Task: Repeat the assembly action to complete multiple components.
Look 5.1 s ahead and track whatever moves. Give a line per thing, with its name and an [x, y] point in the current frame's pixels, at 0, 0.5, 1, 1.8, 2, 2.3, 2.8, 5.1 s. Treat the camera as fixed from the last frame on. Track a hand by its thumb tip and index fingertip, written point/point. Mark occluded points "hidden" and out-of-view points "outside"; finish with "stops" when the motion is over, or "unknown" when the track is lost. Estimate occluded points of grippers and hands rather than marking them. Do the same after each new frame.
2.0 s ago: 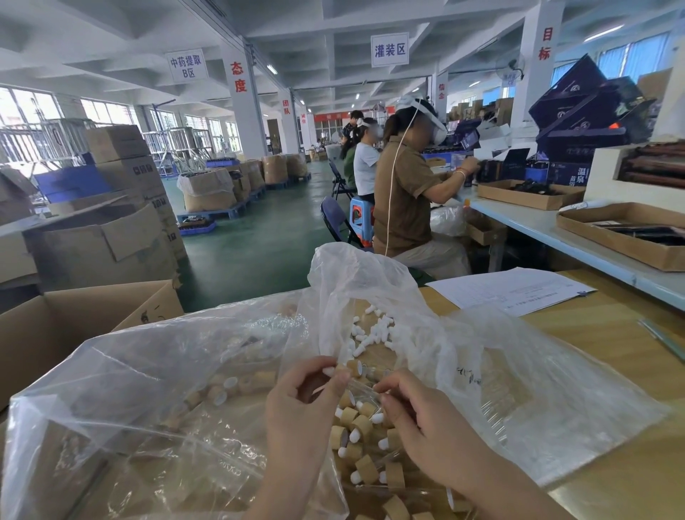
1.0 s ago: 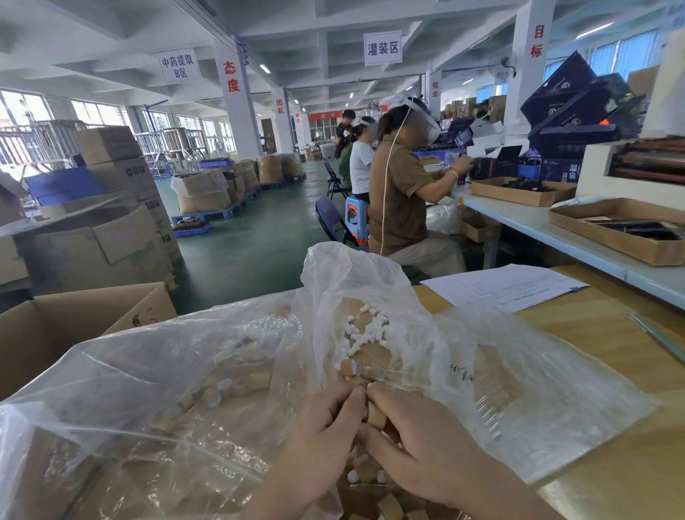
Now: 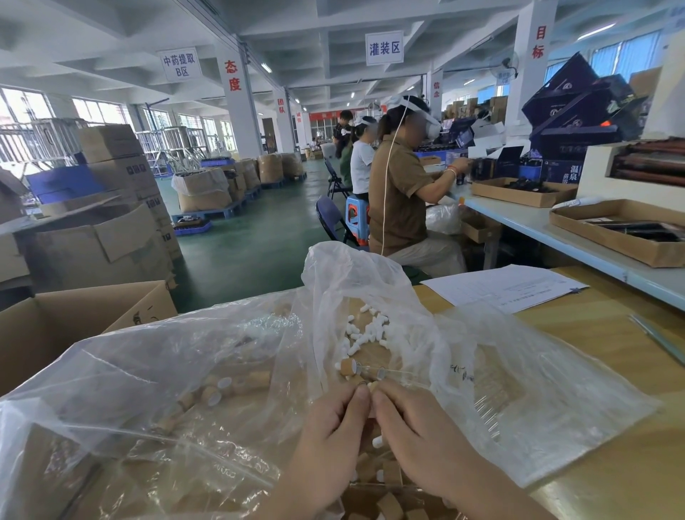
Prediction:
bamboo dropper collar: hidden hidden hidden [362, 393] [364, 395] [367, 398] [352, 394] [326, 434]
clear glass pipette tube: hidden hidden hidden hidden hidden hidden [371, 400] [361, 445]
white rubber dropper bulb: hidden hidden hidden hidden [368, 399] [358, 395] [331, 388] [305, 429]
left hand: [364, 384]/[371, 427] [371, 390]/[371, 409] [363, 395]/[379, 398] [354, 385]/[365, 399] [357, 387]/[371, 401] [343, 381]/[357, 394] [343, 374]/[340, 409] [246, 409]/[232, 367]
right hand: [373, 393]/[376, 417] [372, 390]/[373, 413] [370, 385]/[383, 427] [362, 401]/[361, 412] [371, 397]/[364, 405] [371, 388]/[370, 413] [378, 385]/[403, 421] [474, 372]/[479, 366]

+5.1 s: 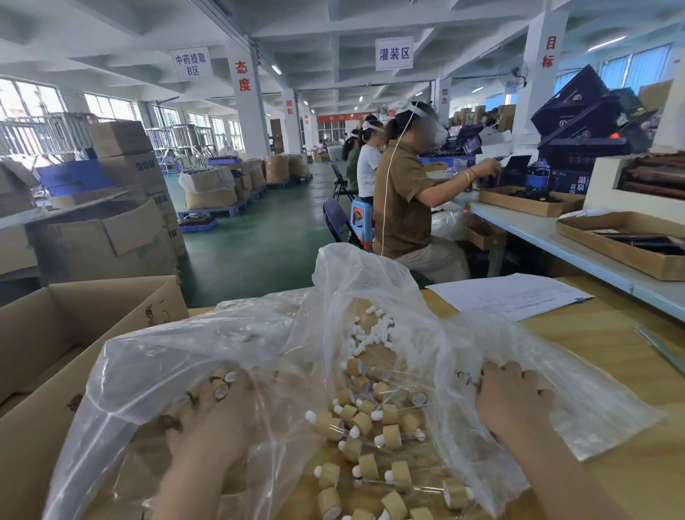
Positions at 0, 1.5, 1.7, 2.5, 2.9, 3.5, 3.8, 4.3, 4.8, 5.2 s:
bamboo dropper collar: hidden [192, 382] [207, 377] [269, 380] [312, 374] [346, 374] [350, 377] hidden hidden hidden
clear glass pipette tube: hidden hidden hidden [507, 352] [448, 327] [369, 384] [369, 388] hidden hidden hidden
left hand: [253, 405]/[240, 363] [206, 374]/[203, 366] [220, 368]/[216, 362] [286, 360]/[290, 357] [318, 371]/[328, 350] [351, 385]/[354, 357] [360, 391]/[360, 363] [326, 379]/[341, 381] [338, 392]/[345, 378] [341, 392]/[349, 389]
right hand: [478, 377]/[483, 371] [484, 377]/[475, 379] [484, 377]/[476, 379] [493, 331]/[486, 332] [456, 336]/[439, 325] [371, 395]/[360, 393] [371, 396]/[365, 403] [399, 369]/[407, 389] [419, 365]/[423, 384] [361, 339]/[349, 335]

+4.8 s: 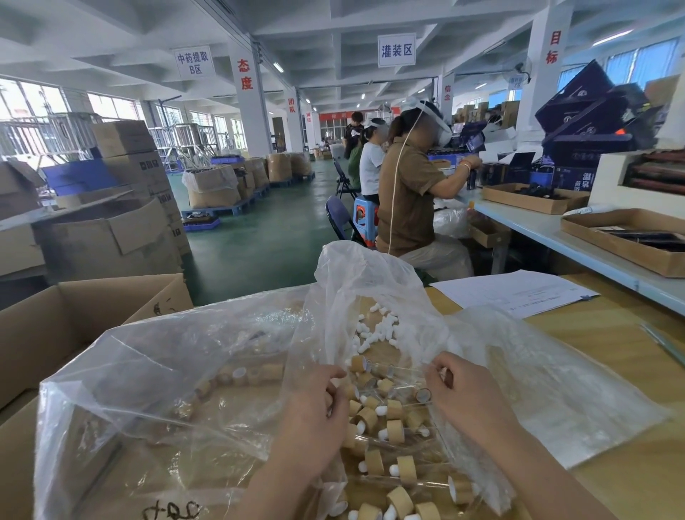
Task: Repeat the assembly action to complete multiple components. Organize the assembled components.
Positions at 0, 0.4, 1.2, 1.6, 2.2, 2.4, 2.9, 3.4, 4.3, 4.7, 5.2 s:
white rubber dropper bulb: hidden hidden hidden [359, 346] [371, 394] [372, 396] [344, 374] [340, 376] [337, 383] [339, 387] [342, 388]
left hand: [341, 387]/[349, 374] [345, 387]/[353, 384] [344, 393]/[354, 396] [343, 382]/[344, 368] [365, 390]/[374, 397] [363, 384]/[368, 398] [334, 368]/[353, 367] [344, 372]/[358, 369] [347, 375]/[359, 384] [351, 377]/[364, 389] [355, 382]/[367, 390]
right hand: [422, 360]/[426, 379] [364, 335]/[352, 331] [360, 346]/[368, 343] [357, 343]/[366, 354] [363, 398]/[379, 413] [363, 397]/[373, 406] [370, 389]/[367, 396] [370, 390]/[369, 399] [371, 392]/[388, 410] [373, 399]/[393, 419] [367, 399]/[389, 432]

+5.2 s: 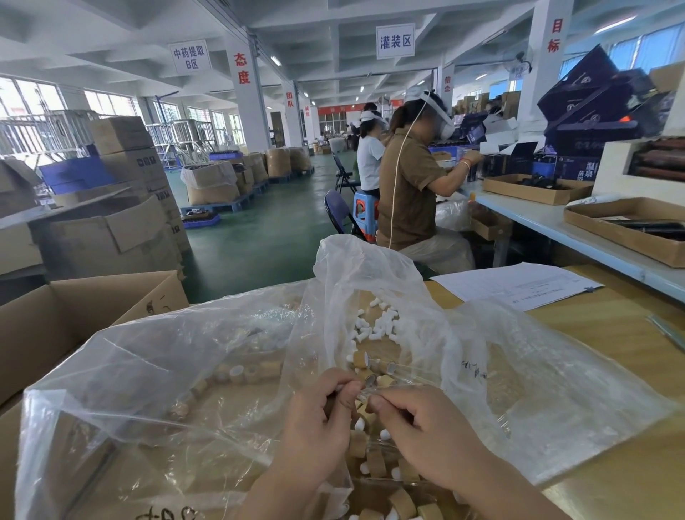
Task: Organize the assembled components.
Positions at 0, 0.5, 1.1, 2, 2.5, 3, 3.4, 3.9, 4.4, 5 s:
bamboo dropper collar: hidden hidden hidden hidden [350, 381] [363, 387] [368, 399] [375, 404] [369, 398] [361, 390]
white rubber dropper bulb: [341, 388] [342, 389] [338, 385] [347, 380] [337, 374] hidden hidden hidden hidden [349, 387]
left hand: [355, 381]/[368, 390] [356, 384]/[366, 384] [355, 375]/[364, 388] [342, 369]/[342, 365] [334, 370]/[356, 365] [353, 374]/[361, 380] [359, 378]/[357, 415] [372, 387]/[368, 425] [368, 385]/[370, 420] [349, 366]/[355, 407]
right hand: [368, 399]/[391, 432] [369, 398]/[391, 424] [366, 399]/[382, 418] [370, 392]/[361, 389] [369, 394]/[356, 376] [359, 410]/[353, 365] [358, 413]/[355, 392] [371, 416]/[376, 415] [371, 395]/[369, 403] [358, 416]/[350, 377]

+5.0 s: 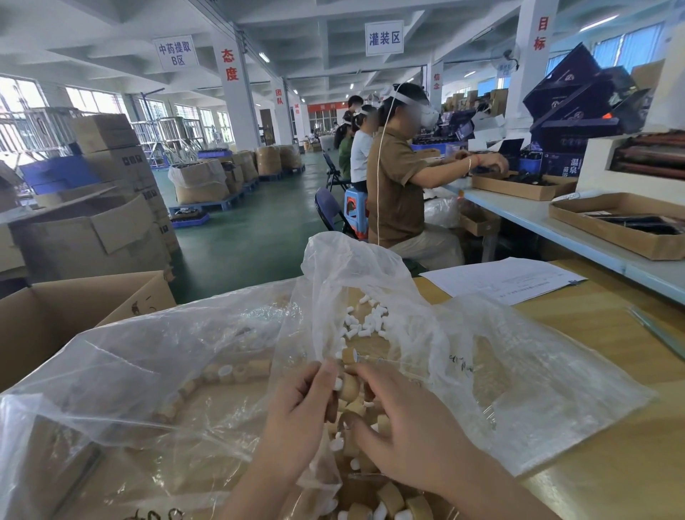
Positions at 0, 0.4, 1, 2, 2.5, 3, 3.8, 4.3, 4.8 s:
bamboo dropper collar: [349, 387] [361, 407] hidden [359, 397] [363, 402] [349, 394] [350, 444] stops
white rubber dropper bulb: [337, 384] hidden hidden [347, 395] [353, 400] [340, 394] [334, 445] stops
left hand: [336, 363]/[342, 404] [352, 372]/[342, 425] [359, 376]/[346, 424] [345, 370]/[336, 414] [350, 368]/[341, 418] [338, 370]/[327, 416] [341, 381]/[324, 422] [215, 373]/[209, 375] [185, 413]/[190, 398]
right hand: [345, 412]/[337, 374] [343, 416]/[337, 394] [352, 405]/[350, 422] [341, 406]/[330, 379] [350, 408]/[352, 414] [350, 400]/[339, 385] [505, 349]/[511, 332] [503, 359]/[504, 361] [485, 360]/[484, 357]

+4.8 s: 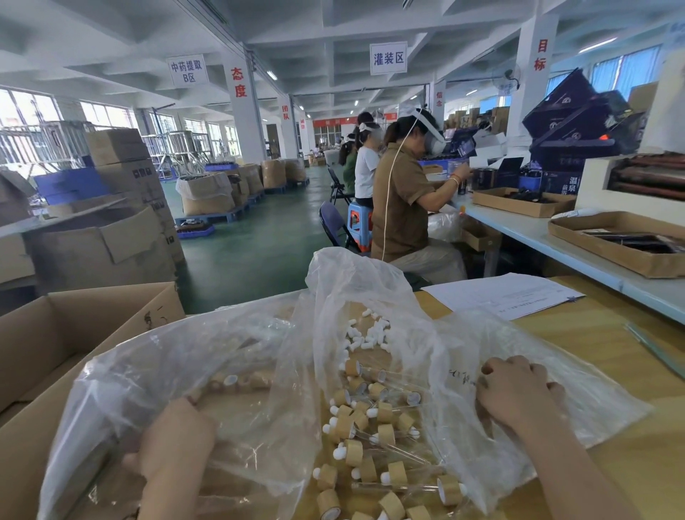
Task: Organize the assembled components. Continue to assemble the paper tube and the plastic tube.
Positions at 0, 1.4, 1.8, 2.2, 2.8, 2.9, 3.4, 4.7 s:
bamboo dropper collar: hidden hidden hidden hidden [202, 393] [214, 388] [266, 393] [300, 409]
clear glass pipette tube: hidden hidden hidden hidden [463, 338] [461, 338] [401, 392] hidden
left hand: [195, 420]/[199, 406] [211, 408]/[195, 375] [209, 405]/[196, 387] [201, 409]/[182, 400] [215, 380]/[211, 405] [224, 370]/[225, 398] [274, 388]/[280, 385] [309, 407]/[311, 406]
right hand: [485, 373]/[484, 370] [476, 392]/[470, 396] [474, 391]/[469, 398] [473, 383]/[475, 391] [453, 339]/[448, 335] [452, 334]/[448, 334] [385, 387]/[383, 375] [385, 348]/[370, 334]

